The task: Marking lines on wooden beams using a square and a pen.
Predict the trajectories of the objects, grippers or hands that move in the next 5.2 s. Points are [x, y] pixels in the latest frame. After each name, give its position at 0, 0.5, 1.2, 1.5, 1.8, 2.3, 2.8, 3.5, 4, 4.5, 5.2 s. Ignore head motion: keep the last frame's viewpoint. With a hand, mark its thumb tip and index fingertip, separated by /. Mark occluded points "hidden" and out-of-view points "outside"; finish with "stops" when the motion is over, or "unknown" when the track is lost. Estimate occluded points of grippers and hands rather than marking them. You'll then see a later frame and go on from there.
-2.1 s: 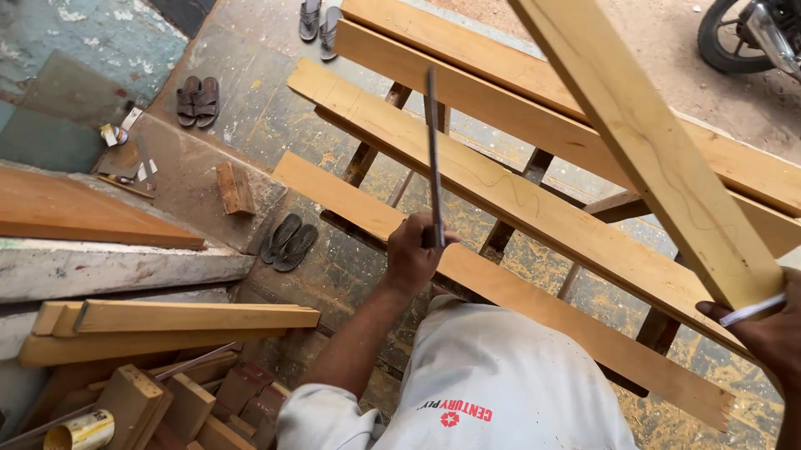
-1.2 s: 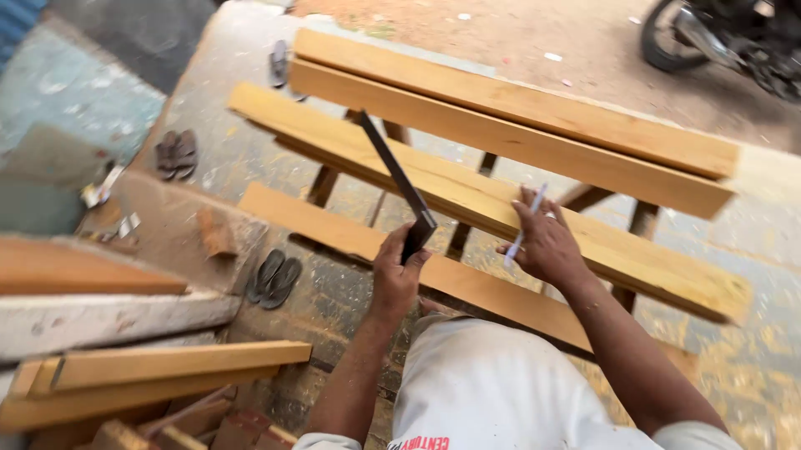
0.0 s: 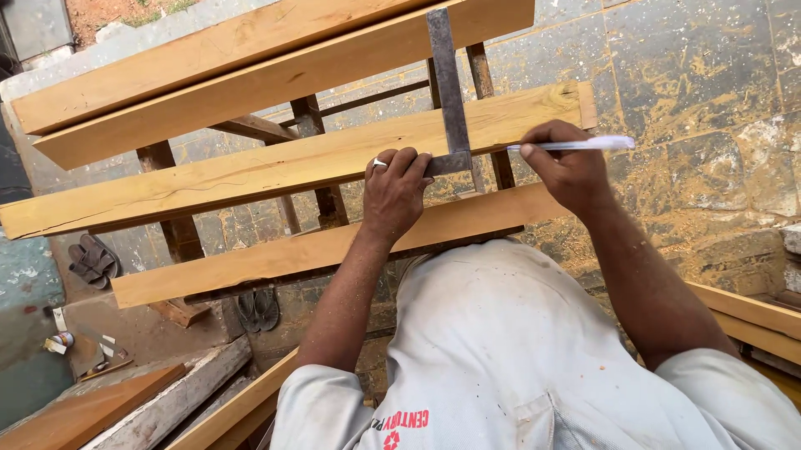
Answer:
metal try square: [452, 112] [453, 107] [456, 104] [456, 105] [460, 103] [462, 101] [463, 102] [520, 88] [529, 82] stops
white ballpoint pen: [572, 145] [519, 141] [519, 153] [541, 123] [537, 124] [510, 100] [512, 105] [604, 86] [597, 83] [583, 95] [623, 100]
left hand: [431, 181]/[426, 154] [433, 178]/[426, 152] [435, 176]/[427, 150] [436, 176]/[430, 151] [441, 176]/[434, 149] [441, 175]/[432, 149] [441, 173]/[433, 148] [494, 158]/[491, 132] [503, 155]/[502, 127] stops
right hand: [528, 143]/[529, 139] [490, 139]/[488, 129] [492, 150]/[489, 145] [506, 123]/[505, 115] [504, 123]/[503, 115] [489, 97]/[486, 87] [490, 107]/[486, 99] [572, 85]/[566, 77] [569, 80]/[561, 74] [560, 95]/[553, 89] [586, 102]/[583, 96]

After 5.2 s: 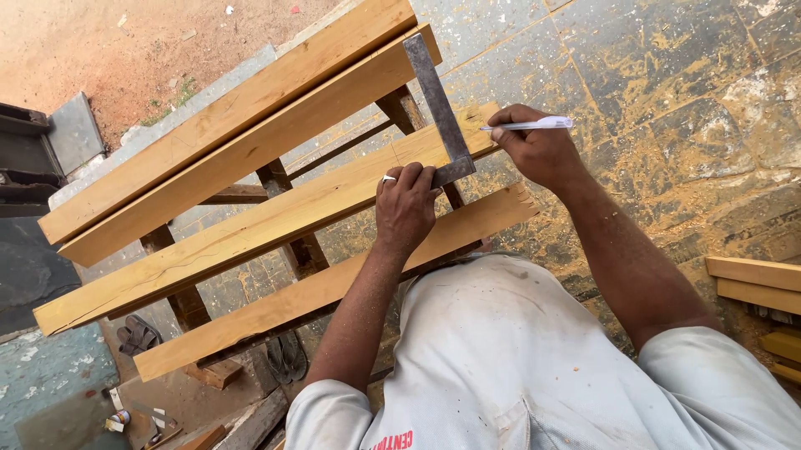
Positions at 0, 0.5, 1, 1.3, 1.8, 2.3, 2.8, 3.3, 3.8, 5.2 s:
metal try square: [444, 121] [449, 119] [451, 119] [448, 121] [280, 215] [224, 267] [185, 290] [184, 283] [186, 275] [190, 277]
white ballpoint pen: [527, 125] [518, 128] [511, 140] [550, 134] [362, 188] [335, 259] [256, 296] [238, 286] [157, 277] [154, 287]
cracked yellow wooden beam: [288, 215] [288, 215] [288, 215] [288, 215] [295, 211] [272, 257] [243, 292] [207, 311] stops
left hand: [439, 193]/[430, 169] [443, 190]/[433, 167] [444, 189]/[435, 166] [442, 189]/[430, 167] [327, 258]/[326, 243] [275, 293]/[276, 285] [246, 319]/[246, 313] [231, 305]/[230, 303] [239, 303]/[232, 297] [238, 300]/[234, 293]
right hand: [493, 135]/[492, 128] [493, 143]/[492, 140] [484, 144]/[486, 140] [513, 127]/[507, 118] [373, 214]/[344, 178] [328, 278]/[310, 250] [260, 301]/[236, 296] [234, 291]/[222, 276] [167, 296]/[173, 290] [164, 305]/[170, 296]

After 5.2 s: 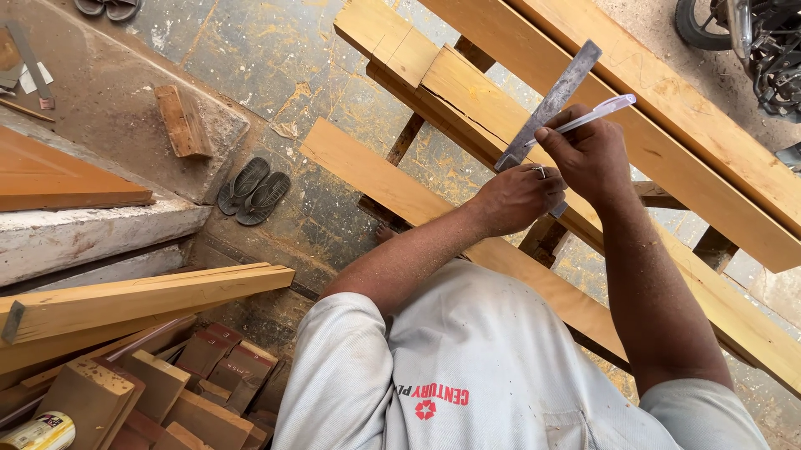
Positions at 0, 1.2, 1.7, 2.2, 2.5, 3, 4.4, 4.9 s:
metal try square: [534, 125] [522, 107] [525, 102] [546, 75] [515, 99] [520, 89] [557, 157] [521, 97]
white ballpoint pen: [581, 120] [591, 109] [567, 93] [515, 122] [564, 87] [548, 81] [667, 222] [651, 214]
cracked yellow wooden beam: [613, 219] [613, 219] [613, 219] [613, 219] [613, 219] [613, 219] [617, 208] [599, 201]
left hand: [548, 203]/[553, 194] [537, 188]/[543, 179] [538, 184]/[545, 178] [534, 183]/[536, 181] [533, 179]/[533, 174] [528, 175]/[530, 172] [585, 235]/[600, 224] [544, 177]/[549, 171]
right hand: [541, 132]/[551, 134] [546, 116]/[563, 118] [525, 107]/[534, 109] [518, 101]/[523, 101] [518, 99]/[533, 96] [509, 97]/[519, 95] [625, 247]/[652, 206] [620, 235]/[637, 206]

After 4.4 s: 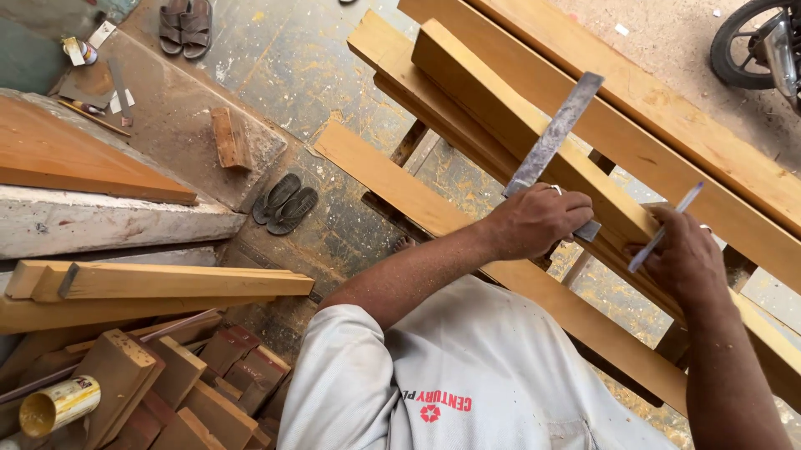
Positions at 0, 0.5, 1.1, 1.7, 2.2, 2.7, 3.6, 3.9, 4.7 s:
metal try square: [541, 153] [510, 103] [505, 95] [514, 87] [502, 95] [487, 86] [488, 107] [490, 82] [671, 226]
white ballpoint pen: [666, 228] [648, 219] [651, 171] [516, 69] [523, 79] [518, 71] [503, 56] [520, 91] outside
cracked yellow wooden beam: [613, 212] [595, 204] [556, 182] stops
left hand: [570, 226]/[584, 215] [534, 175]/[539, 170] [520, 170]/[527, 159] [525, 173]/[529, 164] [515, 168]/[516, 165] [502, 161]/[504, 155] [502, 167]/[514, 161] [505, 163]/[519, 143] [611, 254]/[625, 232]
right hand: [626, 254]/[650, 213] [619, 240]/[634, 211] [618, 149]/[620, 135] [493, 88]/[504, 92] [487, 90]/[502, 89] [483, 82]/[496, 83] [479, 74]/[489, 72] [485, 93]/[488, 90] [789, 284]/outside

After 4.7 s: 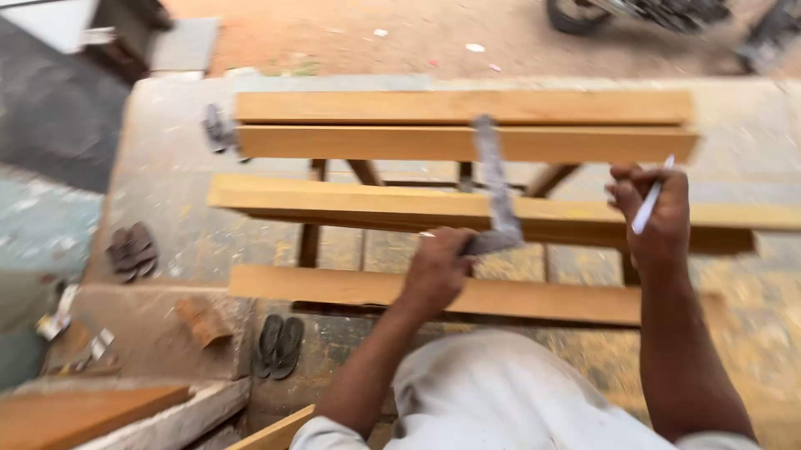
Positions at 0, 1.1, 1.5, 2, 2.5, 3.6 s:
metal try square: [499, 204] [622, 192] [618, 193] [615, 193] [629, 195] [682, 200]
white ballpoint pen: [653, 195] [741, 232] [752, 241] [692, 245] [758, 248] [749, 232]
cracked yellow wooden beam: [563, 216] [431, 208] stops
left hand: [474, 255]/[471, 231] [584, 247]/[587, 222] [579, 250]/[585, 224] [574, 247]/[579, 226] [590, 250]/[597, 227] [640, 253]/[650, 228]
right hand: [628, 180]/[645, 178] [697, 226]/[728, 221] [726, 227]/[725, 208] [662, 232]/[657, 226] [722, 235]/[715, 229] [732, 221]/[724, 214]

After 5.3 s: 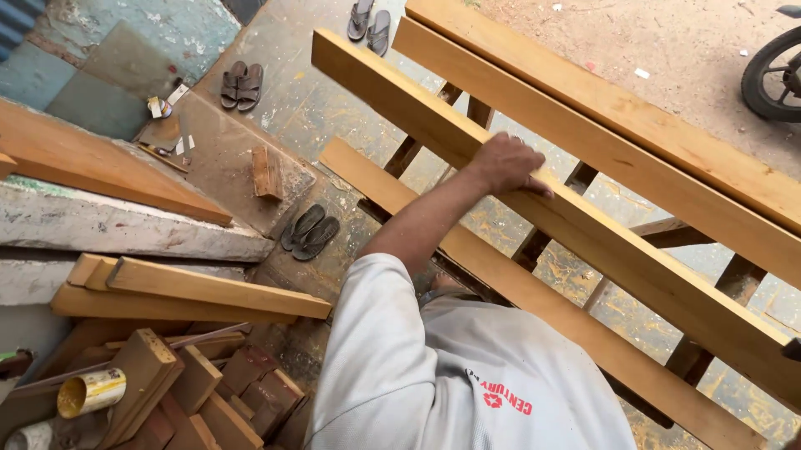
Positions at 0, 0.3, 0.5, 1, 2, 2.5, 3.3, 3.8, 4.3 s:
metal try square: hidden hidden hidden outside [719, 419] [706, 409] [660, 392] stops
white ballpoint pen: hidden hidden hidden outside outside [698, 433] hidden hidden hidden
cracked yellow wooden beam: [569, 219] [562, 223] [565, 220] [541, 283] [541, 270] [556, 265] [567, 269] [554, 238] [584, 215]
left hand: [552, 206]/[526, 172] [557, 226]/[553, 177] [519, 226]/[545, 173] [497, 268]/[524, 219] [532, 279]/[550, 247] [552, 279]/[554, 243] [472, 192]/[453, 202] [471, 189]/[456, 194] [483, 158]/[446, 165]

